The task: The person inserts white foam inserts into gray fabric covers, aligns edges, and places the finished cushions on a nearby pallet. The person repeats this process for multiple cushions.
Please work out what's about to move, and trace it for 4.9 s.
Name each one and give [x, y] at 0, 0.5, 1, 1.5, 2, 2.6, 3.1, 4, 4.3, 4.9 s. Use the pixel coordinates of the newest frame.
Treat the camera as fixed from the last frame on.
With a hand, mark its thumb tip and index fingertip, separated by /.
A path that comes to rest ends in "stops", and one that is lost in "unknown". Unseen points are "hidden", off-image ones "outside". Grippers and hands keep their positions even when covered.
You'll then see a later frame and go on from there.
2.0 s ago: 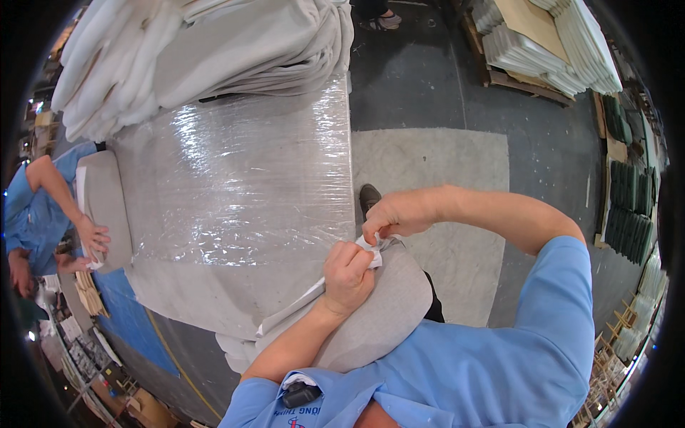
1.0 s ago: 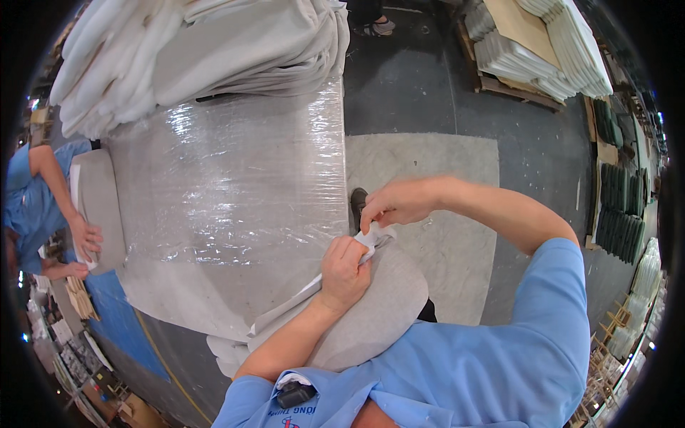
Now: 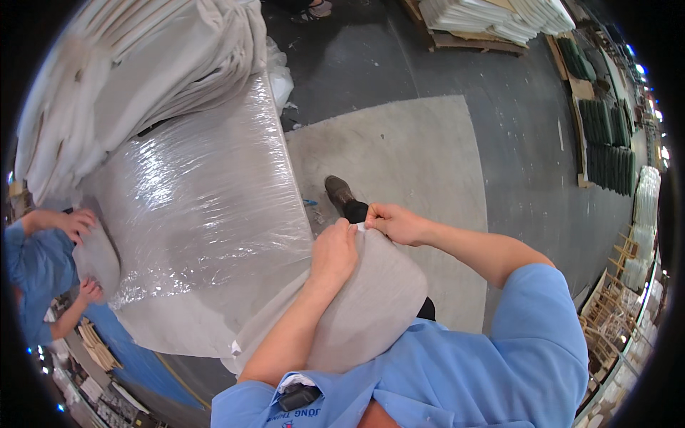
gray fabric-covered cushion: [348, 303] [346, 302] [340, 300] [340, 301] [338, 302] [338, 304] [343, 309] [341, 302] [336, 304] [328, 298]
left hand: [354, 226]/[346, 235] [356, 224]/[348, 235] [355, 234]/[341, 239] [358, 236]/[347, 236] [355, 237]/[347, 236] [359, 228]/[349, 228] [364, 229]/[354, 233] [392, 220]/[387, 239] [355, 218]/[361, 230] [295, 252]/[303, 239]
right hand: [364, 223]/[370, 228] [360, 229]/[363, 235] [361, 227]/[363, 233] [378, 229]/[371, 228] [370, 234]/[368, 236] [366, 231]/[369, 236] [365, 243]/[367, 245] [359, 241]/[346, 249] [356, 235]/[344, 243] [362, 212]/[337, 225]

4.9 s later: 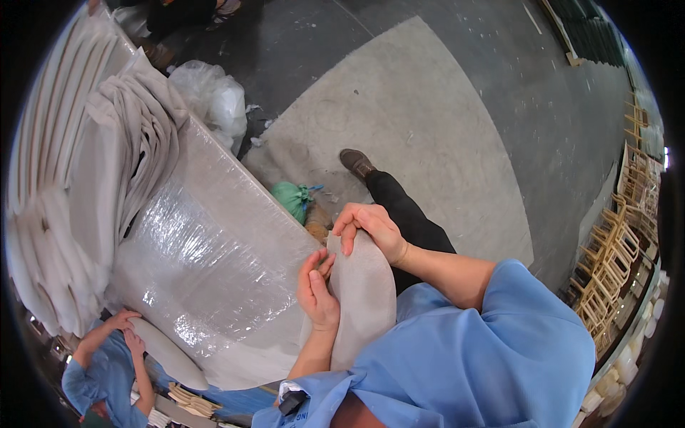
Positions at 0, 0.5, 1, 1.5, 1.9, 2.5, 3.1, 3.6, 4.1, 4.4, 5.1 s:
gray fabric-covered cushion: [361, 306] [354, 306] [356, 312] [359, 306] [357, 315] [249, 370] [348, 337] [346, 332] [343, 323] [357, 316] [366, 304]
left hand: [313, 271]/[316, 252] [305, 273]/[306, 252] [303, 271]/[301, 250] [307, 282]/[302, 264] [363, 372]/[356, 361] [281, 412]/[249, 408] [358, 376]/[311, 365] [356, 236]/[342, 238] [348, 253]/[335, 251] [366, 237]/[357, 240] [343, 224]/[340, 234]
right hand: [359, 213]/[340, 233] [343, 201]/[328, 230] [367, 214]/[340, 235] [321, 216]/[325, 228] [364, 237]/[359, 228] [359, 314]/[329, 279] [355, 274]/[354, 275] [357, 254]/[350, 264] [354, 244]/[345, 256] [364, 231]/[355, 244] [343, 217]/[341, 230]

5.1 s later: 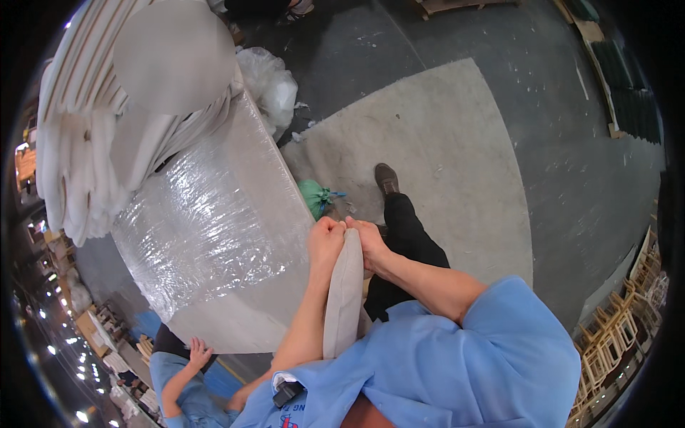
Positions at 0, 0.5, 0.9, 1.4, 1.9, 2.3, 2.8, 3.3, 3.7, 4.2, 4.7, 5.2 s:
gray fabric-covered cushion: [344, 300] [378, 285] [389, 288] [368, 293] [369, 288] [375, 293] [369, 293] [356, 296] [338, 304] [339, 300] [332, 296] [328, 301]
left hand: [344, 220]/[340, 229] [371, 210]/[368, 218] [362, 218]/[361, 227] [363, 222]/[359, 230] [369, 209]/[366, 217] [394, 208]/[402, 234] [380, 204]/[392, 223] [337, 275]/[338, 265] [303, 293]/[304, 291] [309, 293]/[309, 295] [285, 298]/[281, 299] [308, 327]/[318, 326]
right hand: [348, 215]/[342, 226] [369, 205]/[363, 217] [358, 226]/[359, 229] [362, 219]/[360, 227] [366, 225]/[367, 232] [367, 228]/[367, 235] [362, 224]/[360, 234] [388, 193]/[367, 220] [298, 199]/[309, 233] [283, 272]/[282, 258] [301, 278]/[299, 259] [279, 271]/[282, 256]

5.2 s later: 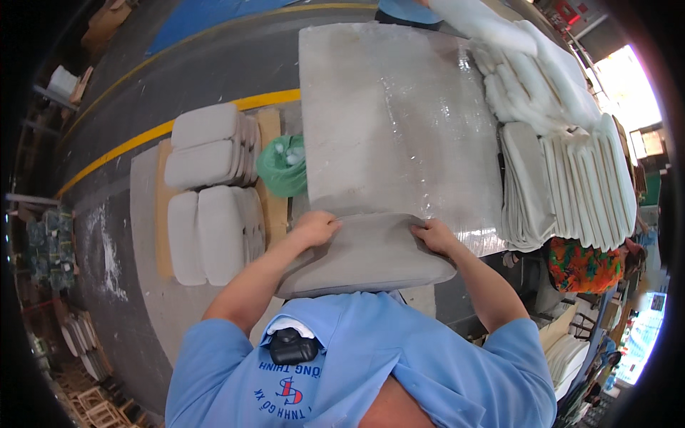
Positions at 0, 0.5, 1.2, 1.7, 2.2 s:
gray fabric-covered cushion: [367, 255] [370, 264] [362, 265] [358, 268] [373, 255]
left hand: [342, 224]/[330, 227] [341, 226]/[330, 233] [319, 238]/[308, 246] [313, 234]/[303, 238] [298, 240]/[300, 236]
right hand: [411, 228]/[416, 233] [410, 218]/[407, 228] [405, 213]/[405, 225] [400, 215]/[401, 225] [449, 249]/[460, 246]

